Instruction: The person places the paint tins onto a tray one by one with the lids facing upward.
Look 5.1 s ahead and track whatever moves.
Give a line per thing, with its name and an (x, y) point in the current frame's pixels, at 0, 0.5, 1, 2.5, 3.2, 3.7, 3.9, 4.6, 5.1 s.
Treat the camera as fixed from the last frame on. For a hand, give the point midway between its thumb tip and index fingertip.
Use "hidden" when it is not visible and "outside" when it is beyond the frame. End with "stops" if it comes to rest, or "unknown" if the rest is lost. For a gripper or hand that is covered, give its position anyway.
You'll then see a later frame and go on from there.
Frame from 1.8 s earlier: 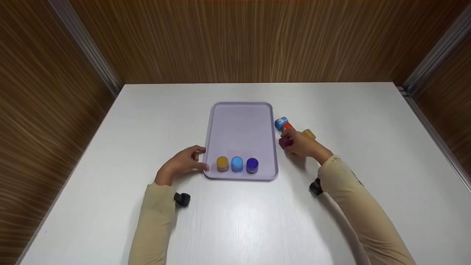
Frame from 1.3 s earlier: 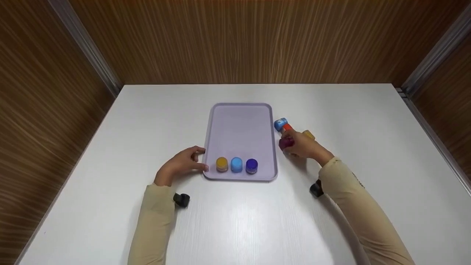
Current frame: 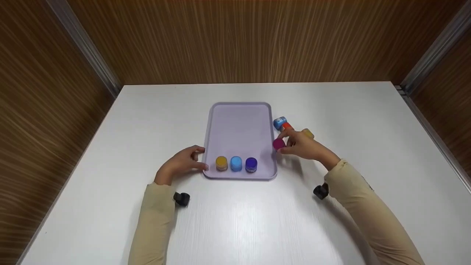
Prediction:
magenta paint tin: (279, 145) (272, 152) (267, 160) (267, 165) stops
right hand: (283, 145) (277, 152) (273, 159) (276, 159) (290, 141) (299, 136) (300, 136) (297, 140) (294, 141)

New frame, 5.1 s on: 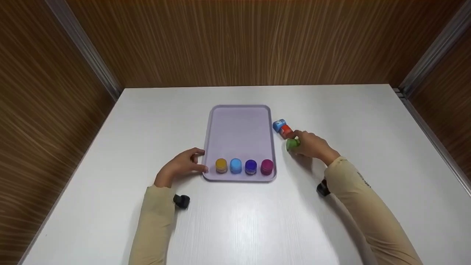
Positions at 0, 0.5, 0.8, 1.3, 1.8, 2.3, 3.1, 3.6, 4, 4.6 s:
green paint tin: (292, 144) (292, 142) (289, 141) (286, 140) (279, 140) (271, 146) (268, 152) stops
right hand: (294, 143) (293, 142) (290, 141) (288, 142) (282, 141) (276, 146) (273, 150) (273, 151) (276, 148) (287, 140)

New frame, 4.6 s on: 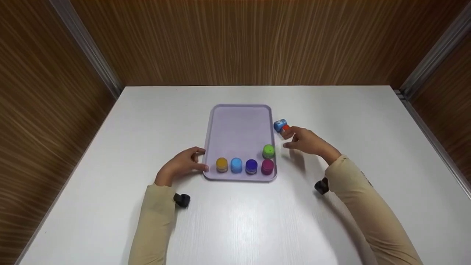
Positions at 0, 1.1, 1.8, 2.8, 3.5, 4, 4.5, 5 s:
red-orange paint tin: (286, 130) (286, 130) (287, 131) (290, 130) (281, 131) (275, 132) (267, 134) (261, 138)
right hand: (288, 140) (293, 130) (292, 132) (294, 132) (287, 133) (280, 132) (274, 134) (268, 138)

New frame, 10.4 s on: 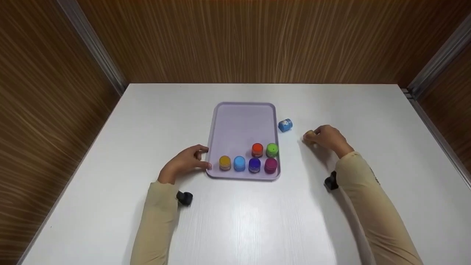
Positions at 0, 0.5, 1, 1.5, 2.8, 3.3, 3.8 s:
ochre yellow paint tin: (309, 137) (308, 138) (307, 138) (306, 135) (289, 126) (275, 129) (264, 133)
right hand: (313, 135) (311, 135) (311, 134) (309, 132) (293, 126) (278, 128) (268, 131)

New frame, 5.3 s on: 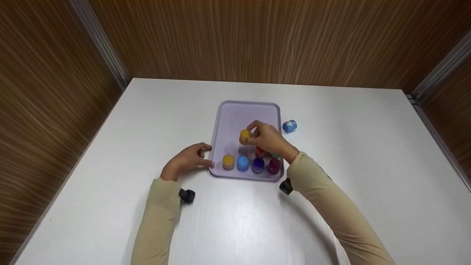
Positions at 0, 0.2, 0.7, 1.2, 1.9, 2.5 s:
ochre yellow paint tin: (245, 136) (242, 137) (237, 140) (233, 144) (231, 145) (229, 145)
right hand: (250, 135) (247, 136) (241, 138) (237, 142) stops

